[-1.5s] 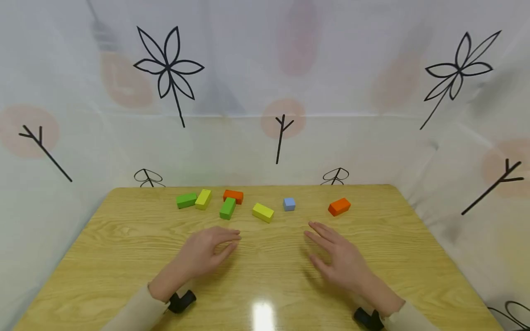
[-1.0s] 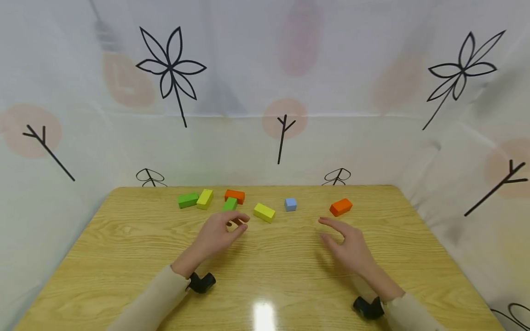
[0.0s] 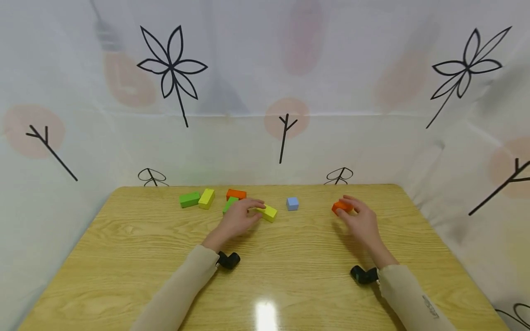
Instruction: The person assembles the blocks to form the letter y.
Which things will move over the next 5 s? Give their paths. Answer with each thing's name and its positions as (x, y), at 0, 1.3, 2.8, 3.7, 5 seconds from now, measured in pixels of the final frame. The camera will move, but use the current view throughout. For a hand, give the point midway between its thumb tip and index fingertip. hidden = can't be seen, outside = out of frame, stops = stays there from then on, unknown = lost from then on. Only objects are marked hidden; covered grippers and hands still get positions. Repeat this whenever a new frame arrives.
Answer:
orange rectangular block: (342, 207) (343, 206) (324, 216) (309, 218) (310, 219)
right hand: (347, 206) (351, 207) (332, 218) (318, 220) (316, 215)

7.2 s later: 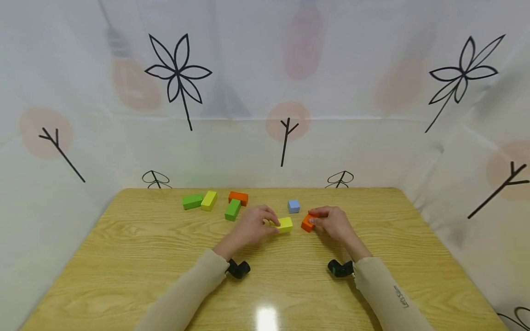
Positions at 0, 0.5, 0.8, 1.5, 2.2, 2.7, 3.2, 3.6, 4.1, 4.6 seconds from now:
yellow rectangular block: (282, 225) (292, 229) (295, 230) (298, 231) stops
left hand: (287, 230) (297, 234) (301, 236) (305, 238) (311, 240) (312, 240) (311, 239) (305, 228) (299, 211) (301, 206)

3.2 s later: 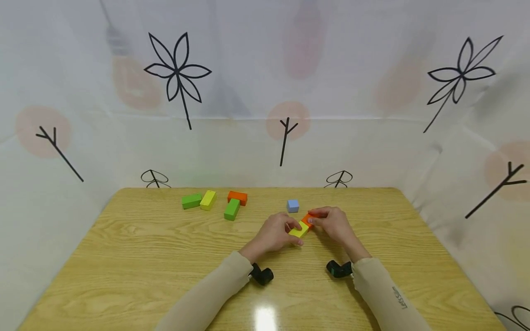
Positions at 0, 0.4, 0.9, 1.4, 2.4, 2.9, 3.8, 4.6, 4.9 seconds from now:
light blue cube: (292, 206) (292, 206) (292, 206) (292, 206) (293, 206) (292, 206) (280, 214) (271, 238) (272, 244)
left hand: (310, 238) (304, 227) (298, 210) (300, 205) (300, 208) (299, 206) (287, 216) (277, 242) (279, 247)

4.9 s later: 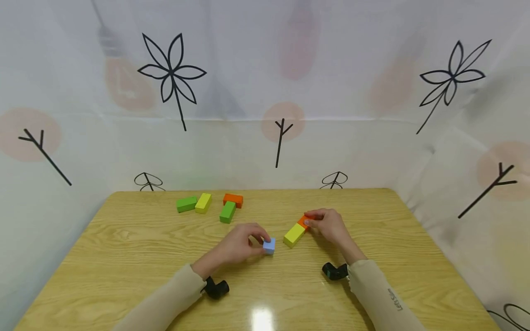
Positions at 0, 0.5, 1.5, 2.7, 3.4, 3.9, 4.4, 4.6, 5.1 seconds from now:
light blue cube: (269, 246) (275, 251) (282, 247) stops
left hand: (276, 249) (282, 253) (288, 249) (290, 247) (288, 246) (277, 237) (259, 226) (250, 221) (237, 213)

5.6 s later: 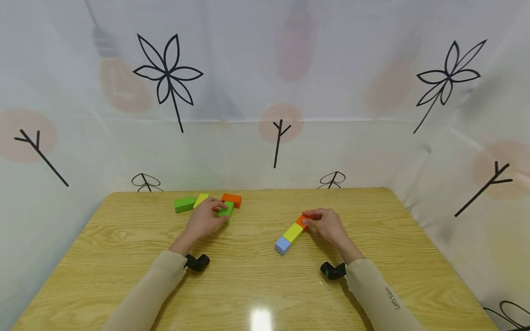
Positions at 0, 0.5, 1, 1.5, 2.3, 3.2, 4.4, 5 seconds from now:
green rectangular block: (226, 211) (226, 212) (228, 214) (232, 220) (248, 228) (262, 232) (269, 235) (270, 234)
left hand: (236, 215) (235, 215) (235, 217) (240, 222) (254, 231) (268, 235) (275, 236) (275, 235)

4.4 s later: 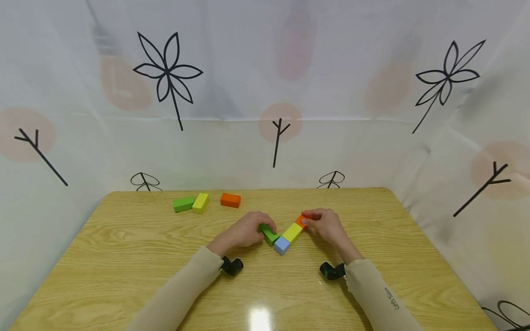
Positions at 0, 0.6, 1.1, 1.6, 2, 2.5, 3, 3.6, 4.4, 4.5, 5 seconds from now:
left hand: (274, 236) (275, 235) (269, 230) (255, 214) (243, 204) (243, 204) (244, 205) (244, 203) (244, 203) (243, 203) (249, 205)

